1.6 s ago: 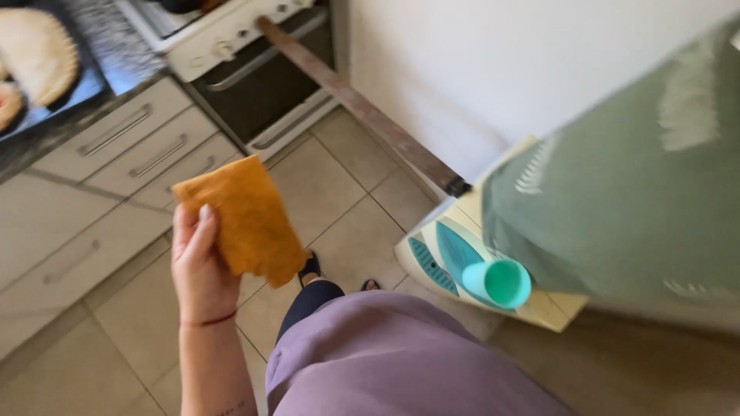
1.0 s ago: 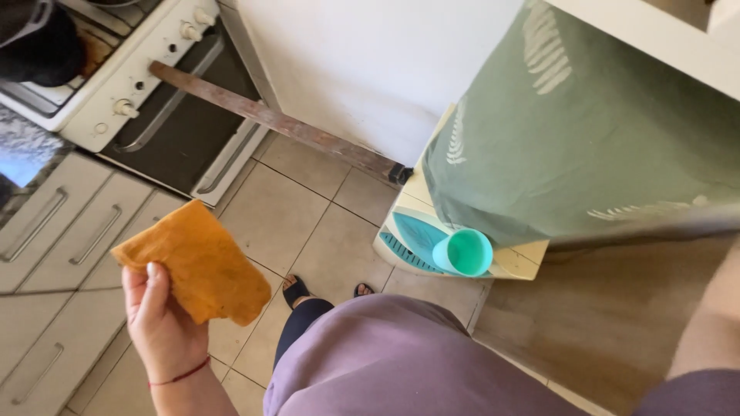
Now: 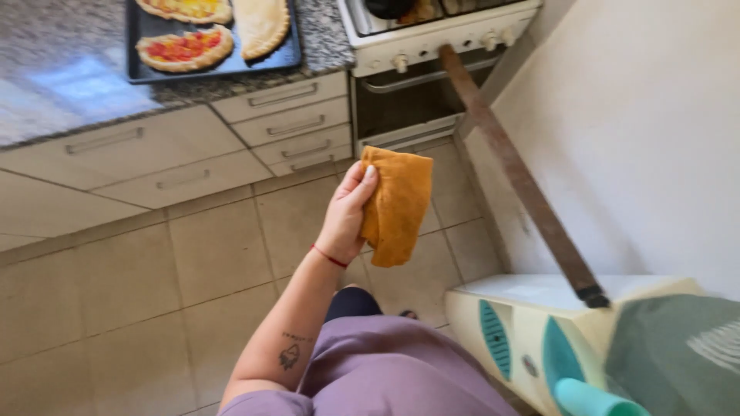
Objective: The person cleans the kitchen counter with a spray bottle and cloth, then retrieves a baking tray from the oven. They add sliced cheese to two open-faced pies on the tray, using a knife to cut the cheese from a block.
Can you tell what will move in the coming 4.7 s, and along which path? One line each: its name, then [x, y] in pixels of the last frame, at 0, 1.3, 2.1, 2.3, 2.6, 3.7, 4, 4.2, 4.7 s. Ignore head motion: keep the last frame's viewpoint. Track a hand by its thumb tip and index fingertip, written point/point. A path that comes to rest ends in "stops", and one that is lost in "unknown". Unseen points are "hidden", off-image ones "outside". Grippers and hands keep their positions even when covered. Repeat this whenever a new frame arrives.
orange cloth: [397, 202] [355, 107] [334, 113] [288, 118] [207, 113] [39, 118] outside outside outside
black baking tray: [214, 35] [203, 18] [192, 51] [142, 65] [59, 68] outside stops
left hand: [371, 172]/[378, 160] [153, 79]/[164, 79] [85, 111]/[94, 109] [59, 135]/[69, 133] [34, 180]/[46, 178] outside outside outside outside
right hand: [638, 398]/[649, 357] [309, 57]/[313, 66] [276, 93]/[280, 85] [224, 95]/[232, 91] [134, 92]/[140, 88] outside outside outside outside

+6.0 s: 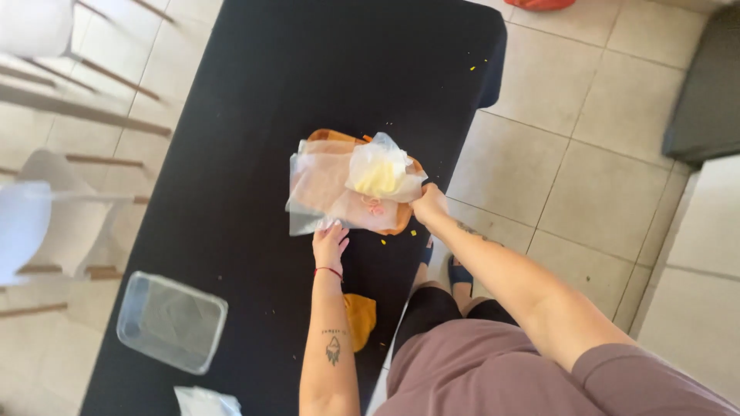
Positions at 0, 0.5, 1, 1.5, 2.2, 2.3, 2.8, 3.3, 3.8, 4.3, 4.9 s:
wooden cutting board: [358, 183] [361, 176] [434, 169] outside outside stops
pink ham scraps: [375, 208] [375, 208] [375, 208] [375, 208] outside outside outside outside outside outside outside
left hand: [340, 223]/[327, 223] [347, 206]/[338, 197] [405, 205]/[398, 198] outside outside outside outside outside outside outside outside
right hand: [408, 207]/[419, 194] [417, 198]/[430, 185] [489, 204]/[498, 197] outside outside outside outside outside outside outside outside

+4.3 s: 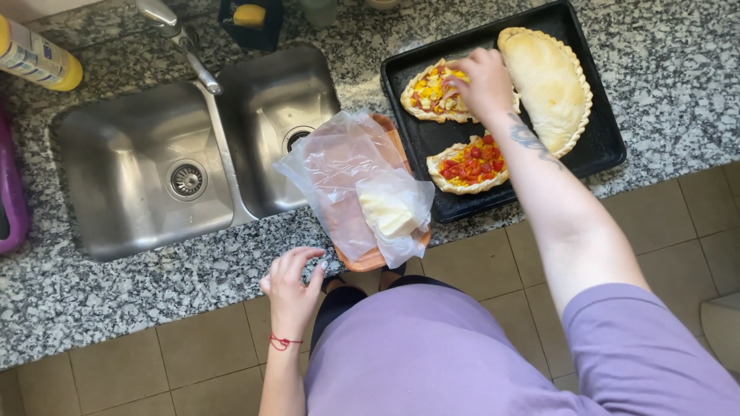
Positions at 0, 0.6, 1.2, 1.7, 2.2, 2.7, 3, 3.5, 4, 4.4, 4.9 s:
translucent plastic cheese wrapper: [395, 211] [395, 211] [387, 211] [371, 230] [342, 243] [336, 227] [343, 223] stops
pink ham scraps: [452, 86] [428, 79] [458, 88] stops
cheese slice: hidden hidden hidden hidden hidden [401, 180] [457, 173] [461, 177] stops
cheese slice: hidden hidden hidden hidden hidden hidden hidden [388, 206] [503, 166] [488, 165] [488, 166]
left hand: [321, 265]/[324, 255] [319, 274]/[322, 264] [397, 227]/[379, 193] [346, 237]/[332, 220] [308, 217]/[307, 201] [357, 223]/[351, 216] [352, 224]/[349, 215] [375, 217]/[378, 204] [361, 215]/[369, 201] [366, 215]/[373, 206] [364, 207]/[372, 207]
right hand: [452, 77]/[451, 65] [430, 76]/[421, 71] [398, 212]/[402, 209] [402, 224]/[405, 201] [378, 213]/[378, 205] [406, 192]/[413, 184] [466, 178]/[471, 168] [441, 193]/[439, 170] [504, 169]/[508, 152] [486, 159]/[495, 143] [379, 215]/[386, 211]

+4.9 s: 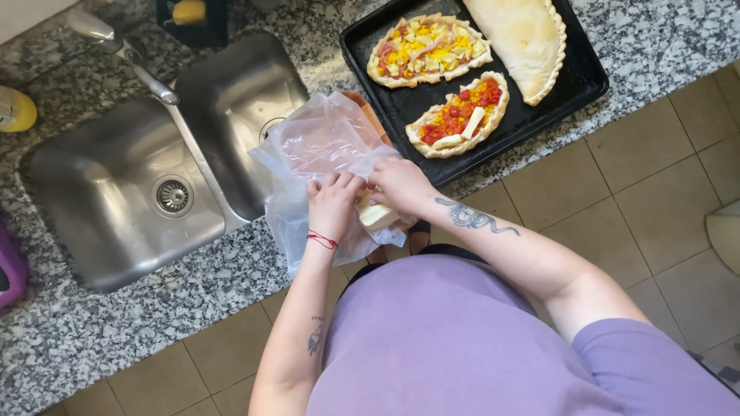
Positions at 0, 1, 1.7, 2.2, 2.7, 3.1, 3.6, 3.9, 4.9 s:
cheese slice: hidden [368, 170] [467, 121] [461, 125] stops
left hand: [355, 192]/[363, 190] [374, 178]/[366, 161] [408, 191]/[395, 163] [363, 210]/[355, 191] [351, 218]/[346, 204] [357, 212]/[352, 198] [414, 125]/[418, 117] [419, 122]/[423, 114] [425, 125]/[434, 116]
right hand: [372, 197]/[378, 191] [492, 103]/[493, 90] [473, 124]/[468, 114] [464, 99]/[462, 95] [452, 105]/[451, 98] [460, 98]/[456, 98] [469, 84]/[461, 87] [462, 94]/[463, 89] [465, 95]/[464, 88]

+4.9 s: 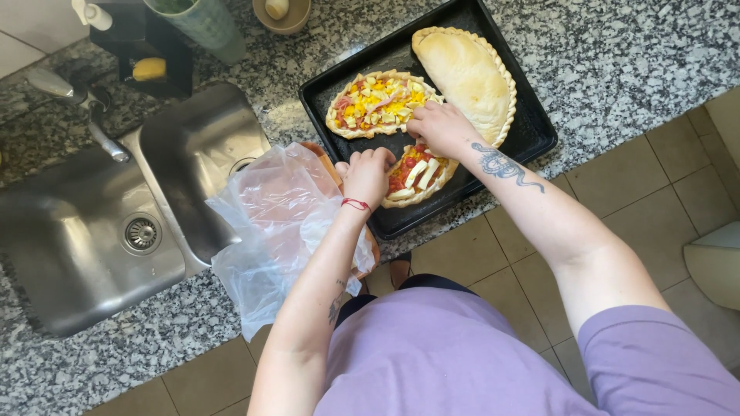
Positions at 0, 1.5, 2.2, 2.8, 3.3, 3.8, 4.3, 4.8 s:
cheese slice: [415, 173] [412, 175] [404, 178] stops
left hand: [381, 174]/[390, 165] [301, 200]/[298, 192] [299, 263]/[300, 256] [276, 273]/[276, 264] [269, 295]/[274, 290] [233, 296]/[217, 287] [46, 337]/[43, 334] outside
right hand: [421, 145]/[419, 138] [418, 171]/[418, 162] [407, 182]/[406, 173] [388, 199]/[391, 195] [301, 262]/[311, 259] [336, 233]/[312, 209] [154, 280]/[121, 266] outside

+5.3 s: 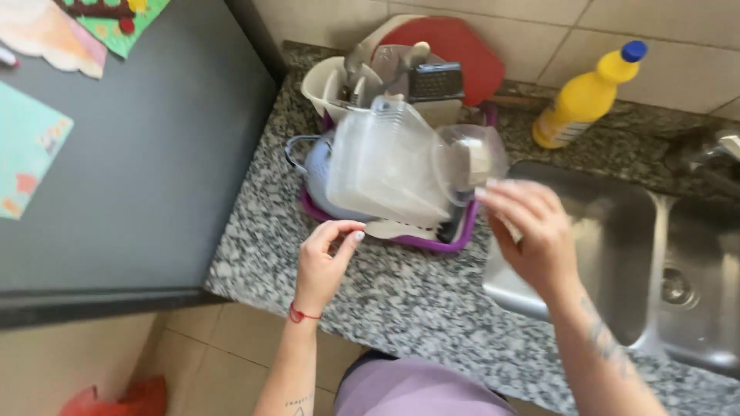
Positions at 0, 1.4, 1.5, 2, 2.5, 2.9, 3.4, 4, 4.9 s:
knife with cream handle: hidden [544, 123] [635, 209] outside outside outside outside outside outside
left hand: [359, 234]/[364, 228] [355, 243]/[363, 239] [393, 265]/[401, 261] outside outside outside outside outside outside
right hand: [486, 210]/[477, 194] [612, 151]/[609, 140] [685, 261]/[686, 252] outside outside outside outside outside outside

